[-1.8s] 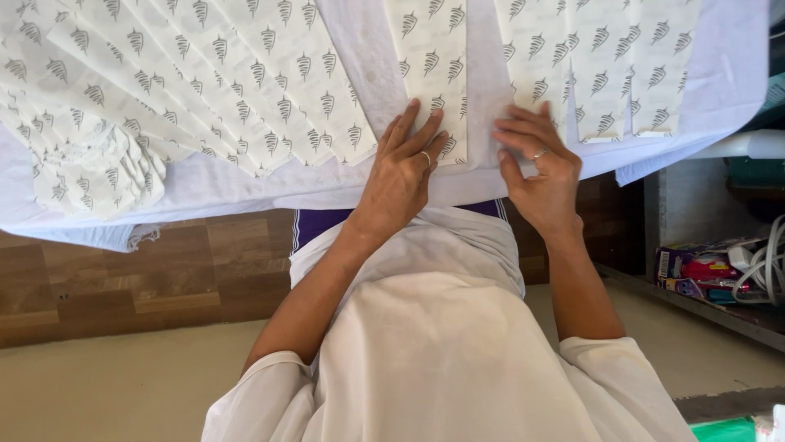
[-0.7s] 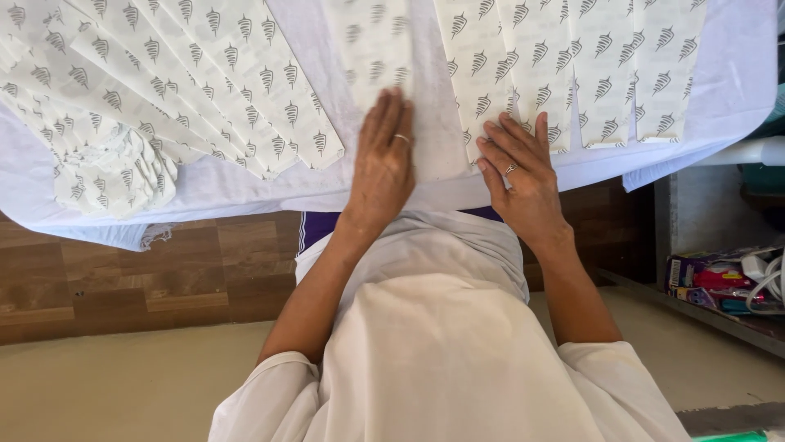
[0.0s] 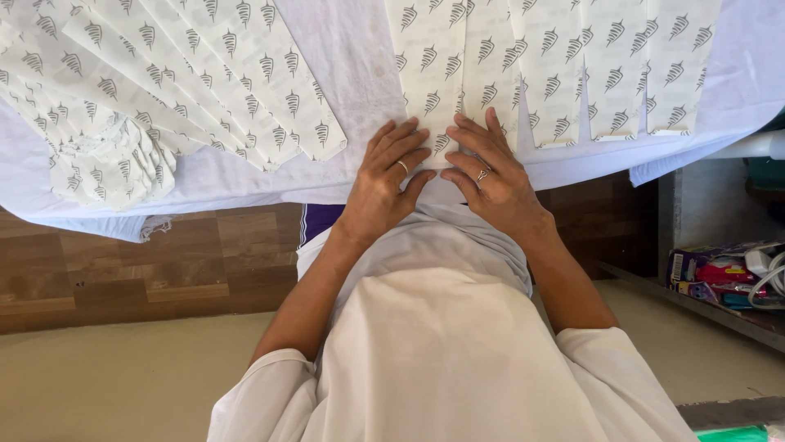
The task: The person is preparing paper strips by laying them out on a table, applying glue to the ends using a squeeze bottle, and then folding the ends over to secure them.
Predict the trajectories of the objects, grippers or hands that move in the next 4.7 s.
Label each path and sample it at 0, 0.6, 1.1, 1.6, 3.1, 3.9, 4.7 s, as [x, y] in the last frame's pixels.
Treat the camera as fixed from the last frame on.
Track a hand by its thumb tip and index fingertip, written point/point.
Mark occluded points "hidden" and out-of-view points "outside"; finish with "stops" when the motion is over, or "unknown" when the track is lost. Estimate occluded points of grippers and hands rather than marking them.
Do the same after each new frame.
white leaf-print paper strip: [429, 68] [423, 70] [421, 75] [404, 86] stops
white leaf-print paper strip: [280, 71] [280, 71] [280, 71] [266, 73] [362, 84] [424, 71] [424, 71]
white leaf-print paper strip: hidden hidden hidden hidden [234, 98] [284, 85] [295, 95]
left hand: [438, 169]/[431, 152] [434, 159]/[432, 153] [431, 156]/[429, 149] [329, 138]/[338, 97] [378, 160]/[375, 153] [333, 160]/[335, 131] [353, 176]/[346, 149]
right hand: [440, 169]/[445, 153] [443, 160]/[450, 163] [445, 154]/[449, 155] [456, 155]/[436, 149] [391, 159]/[398, 160] [403, 165]/[379, 156] [400, 162]/[374, 153]

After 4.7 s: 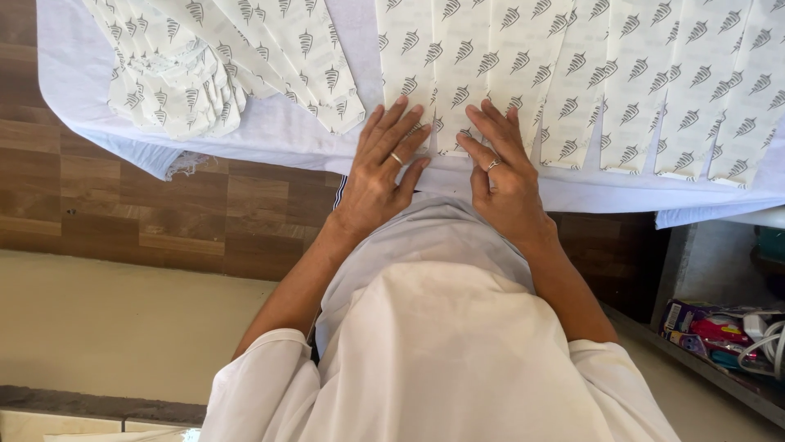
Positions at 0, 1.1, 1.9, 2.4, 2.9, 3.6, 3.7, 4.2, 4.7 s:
white leaf-print paper strip: hidden [308, 63] [218, 39] [358, 46] [359, 61] [359, 65] [360, 67] [351, 52] [351, 52]
white leaf-print paper strip: hidden hidden hidden [272, 62] [272, 62] [272, 62] [272, 62] [269, 57] [301, 60]
left hand: [429, 154]/[433, 126] [383, 139]/[398, 133] [246, 75]/[243, 37] [365, 110]/[375, 89] [369, 147]/[361, 123] [353, 142]/[350, 134] [352, 137]/[350, 132] [308, 122]/[311, 98] [310, 136]/[320, 108]
right hand: [478, 151]/[456, 136] [421, 144]/[419, 142] [423, 143]/[414, 138] [424, 145]/[415, 138] [410, 146]/[400, 135] [366, 145]/[372, 145] [367, 143]/[373, 145] [378, 138]/[362, 126] [375, 140]/[359, 131]

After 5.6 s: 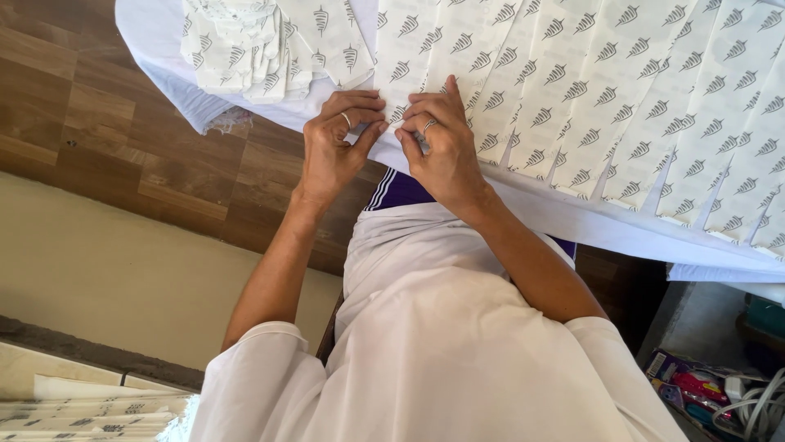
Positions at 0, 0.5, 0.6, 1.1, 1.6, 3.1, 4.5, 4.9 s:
white leaf-print paper strip: [407, 52] [415, 19] stops
white leaf-print paper strip: [334, 34] [334, 34] [303, 4] [261, 1] [365, 21] [353, 35] outside outside
left hand: [387, 122]/[385, 119] [348, 49]/[344, 29] [362, 18]/outside [276, 25]/outside [395, 58]/[392, 21] [325, 102]/[325, 99] [397, 102]/[413, 103] [670, 123]/[717, 129]
right hand: [399, 126]/[405, 132] [411, 129]/[401, 126] [411, 129]/[400, 127] [409, 127]/[401, 127] [410, 129]/[399, 126] [341, 111]/[348, 112] unknown

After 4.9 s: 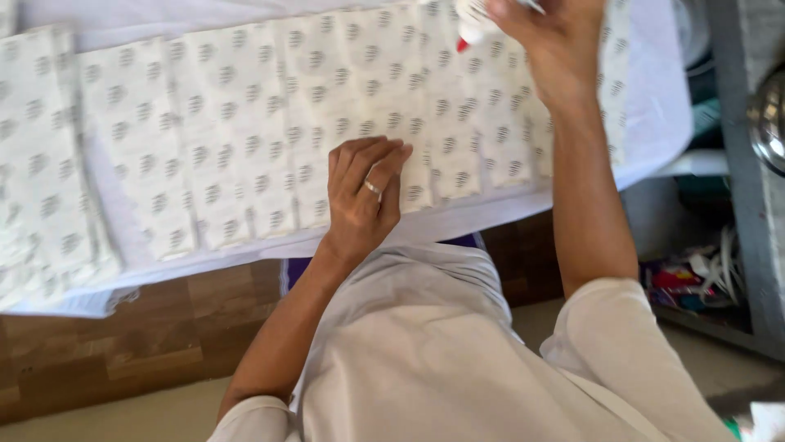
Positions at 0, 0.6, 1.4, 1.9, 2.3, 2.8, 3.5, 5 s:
white glue bottle with red tip: [481, 15] [709, 146] [667, 150] [666, 151] [687, 152] [681, 151] [655, 157] [649, 161]
left hand: [386, 157]/[408, 151] [573, 146]/[578, 145] [569, 170]/[580, 139] [579, 172]/[579, 144] [576, 155]/[582, 141] [554, 144]/[580, 137] [533, 165]/[535, 154] [519, 144]/[536, 138]
right hand: [489, 0]/outside [687, 151]/[725, 141] [647, 157]/[679, 148] [643, 156]/[679, 143] [667, 156]/[701, 147] [660, 156]/[695, 147] [640, 163]/[670, 150] [638, 168]/[663, 155]

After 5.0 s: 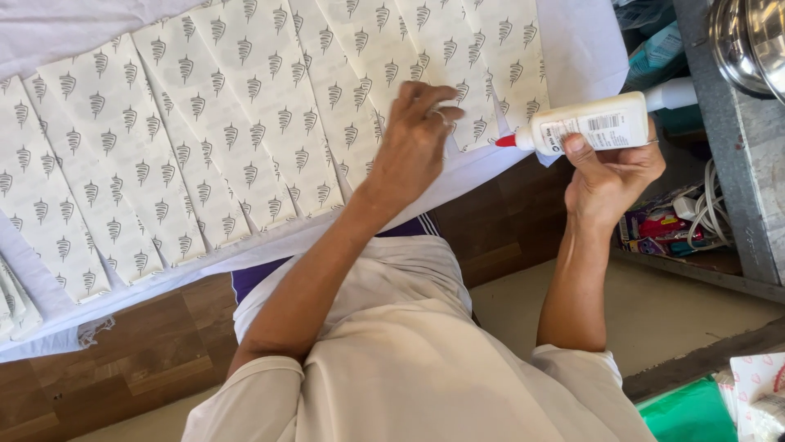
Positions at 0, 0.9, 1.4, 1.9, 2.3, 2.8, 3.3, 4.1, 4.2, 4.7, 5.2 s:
white glue bottle with red tip: [585, 125] [514, 136] [483, 142] [474, 140] [411, 161] [444, 154] [462, 147] [349, 183] [348, 185] [372, 182] [419, 161]
left hand: [444, 118]/[461, 110] [421, 170]/[419, 149] [403, 152]/[420, 149] [363, 177]/[365, 169] [363, 207]/[360, 172] [360, 185]/[362, 170] [343, 174]/[360, 173] [316, 233]/[302, 203] [316, 233]/[301, 204] [306, 209]/[304, 199] [294, 199]/[308, 188]
right hand: [571, 136]/[602, 116] [498, 148]/[529, 129] [469, 157]/[496, 134] [462, 154]/[490, 130] [399, 179]/[419, 154] [435, 169]/[458, 147] [449, 163]/[475, 135] [343, 202]/[359, 175] [341, 202]/[355, 176] [365, 197]/[382, 174] [411, 172]/[432, 143]

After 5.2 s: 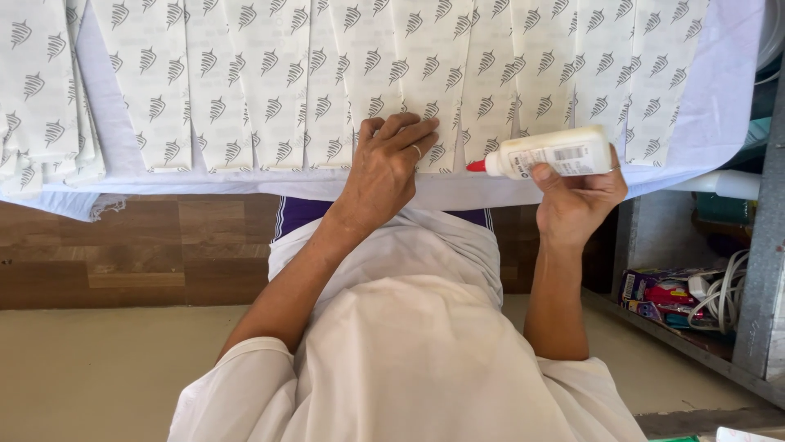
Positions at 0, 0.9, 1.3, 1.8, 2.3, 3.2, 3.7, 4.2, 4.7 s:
white glue bottle with red tip: [549, 155] [466, 139] [418, 144] [437, 145] [473, 141] [385, 137] [361, 138] [385, 134] [299, 137]
left hand: [417, 147]/[435, 141] [375, 166]/[375, 149] [373, 183]/[370, 149] [369, 159]/[371, 147] [342, 149]/[361, 149] [312, 177]/[303, 159] [299, 157]/[306, 157] [245, 156]/[248, 153] [256, 188]/[244, 164]
right hand: [537, 162]/[571, 143] [452, 153]/[481, 129] [413, 163]/[435, 141] [426, 162]/[452, 139] [462, 154]/[488, 128] [377, 158]/[400, 129] [355, 158]/[376, 135] [375, 151]/[399, 125] [291, 158]/[307, 128]

